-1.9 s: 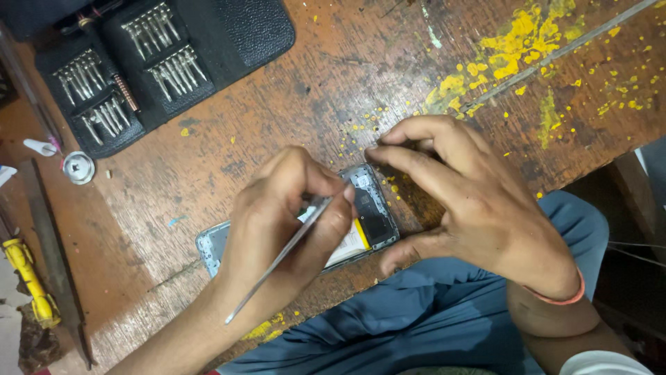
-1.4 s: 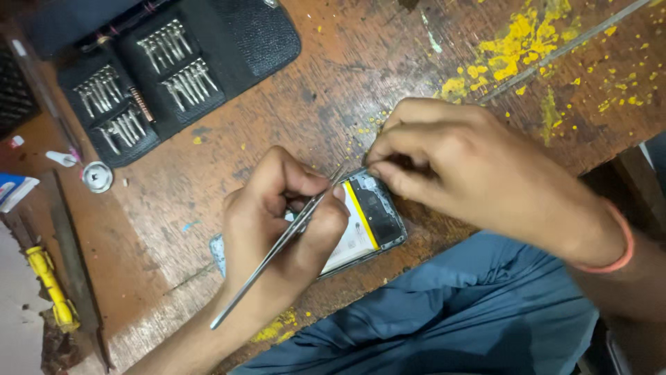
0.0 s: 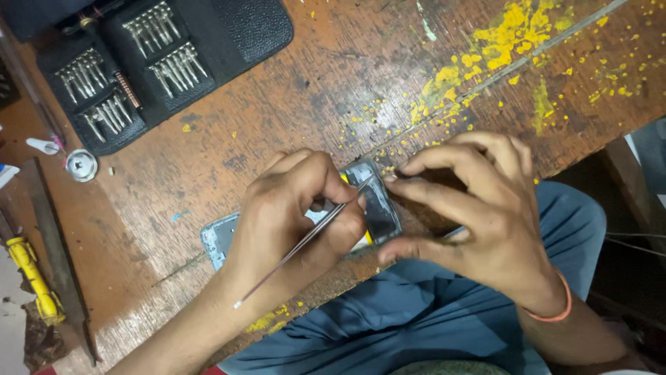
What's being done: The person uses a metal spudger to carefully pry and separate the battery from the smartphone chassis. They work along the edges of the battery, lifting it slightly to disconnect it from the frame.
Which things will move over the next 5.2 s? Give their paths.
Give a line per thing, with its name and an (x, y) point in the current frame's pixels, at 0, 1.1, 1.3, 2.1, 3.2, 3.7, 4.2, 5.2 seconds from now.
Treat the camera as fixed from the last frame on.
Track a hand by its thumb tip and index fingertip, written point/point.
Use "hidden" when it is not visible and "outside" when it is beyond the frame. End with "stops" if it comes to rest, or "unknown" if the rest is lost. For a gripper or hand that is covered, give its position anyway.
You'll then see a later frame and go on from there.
metal tweezers (pry tool): (304, 242) (294, 235) (300, 231) (296, 230) (294, 240) (295, 241) (302, 241) (302, 242)
left hand: (359, 214)/(340, 205) (350, 207)/(331, 197) (352, 203)/(333, 196) (352, 200)/(333, 193) (354, 216)/(340, 206) (354, 216)/(340, 206) (355, 211)/(336, 205) (357, 205)/(339, 201)

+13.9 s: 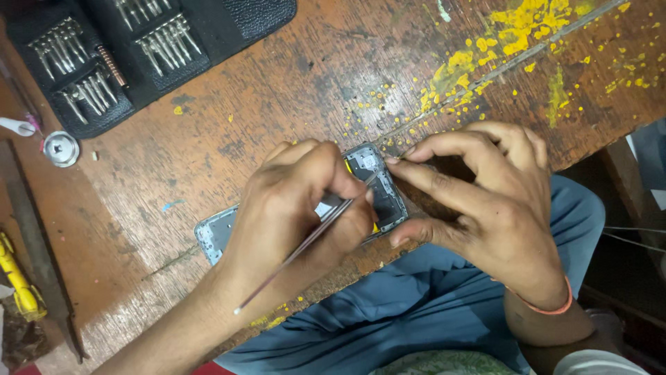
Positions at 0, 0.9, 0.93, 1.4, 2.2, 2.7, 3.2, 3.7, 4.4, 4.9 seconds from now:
metal tweezers (pry tool): (307, 242) (307, 244) (301, 242) (276, 226) (324, 258) (321, 258) (325, 258) (327, 259) (326, 262) (322, 257)
left hand: (366, 212)/(347, 202) (367, 216)/(350, 204) (365, 215)/(349, 204) (339, 184)/(319, 179) (374, 223)/(358, 213) (385, 234)/(359, 227) (376, 231)/(361, 220) (381, 228)/(364, 220) (393, 235)/(367, 224) (387, 229)/(363, 214)
right hand: (392, 239)/(393, 166) (393, 243)/(395, 167) (395, 242)/(395, 168) (390, 186)/(404, 171) (428, 244)/(451, 157) (396, 235)/(401, 182) (399, 227)/(403, 182) (400, 226)/(407, 185) stops

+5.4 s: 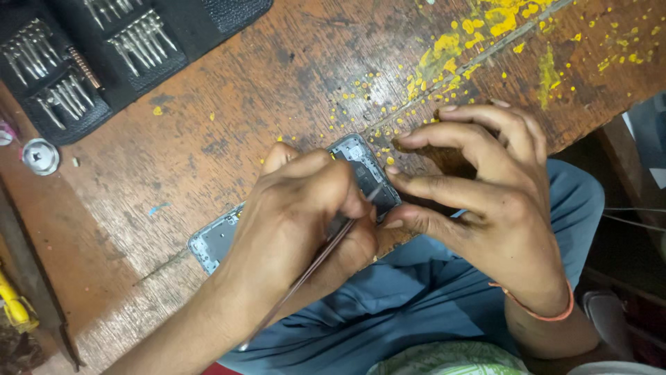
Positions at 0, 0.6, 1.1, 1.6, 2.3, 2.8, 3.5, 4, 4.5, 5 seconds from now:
left hand: (371, 233)/(348, 222) (372, 226)/(347, 214) (376, 230)/(354, 222) (378, 234)/(356, 225) (386, 230)/(350, 224) (383, 234)/(355, 228) (383, 231)/(349, 216) (379, 225)/(351, 218) (363, 229)/(345, 212) (362, 225)/(351, 209)
right hand: (391, 225)/(395, 179) (393, 224)/(394, 178) (389, 221)/(391, 178) (390, 224)/(392, 179) (391, 224)/(392, 177) (391, 222)/(393, 176) (392, 222)/(396, 173) (389, 222)/(393, 171) (390, 227)/(394, 173) (389, 179)/(409, 174)

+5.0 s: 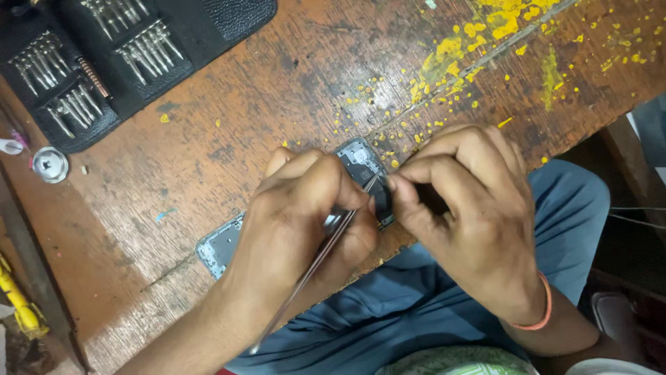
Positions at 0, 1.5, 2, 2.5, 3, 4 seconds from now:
metal tweezers (pry tool): (315, 264) (316, 248) (314, 258) (322, 265) (321, 266) (329, 269)
left hand: (364, 226)/(353, 211) (366, 211)/(349, 198) (390, 223)/(354, 207) (378, 229)/(357, 220) (386, 241)/(365, 229) (379, 232)/(364, 223)
right hand: (391, 181)/(410, 175) (380, 236)/(387, 167) (382, 233)/(387, 170) (384, 226)/(388, 165) stops

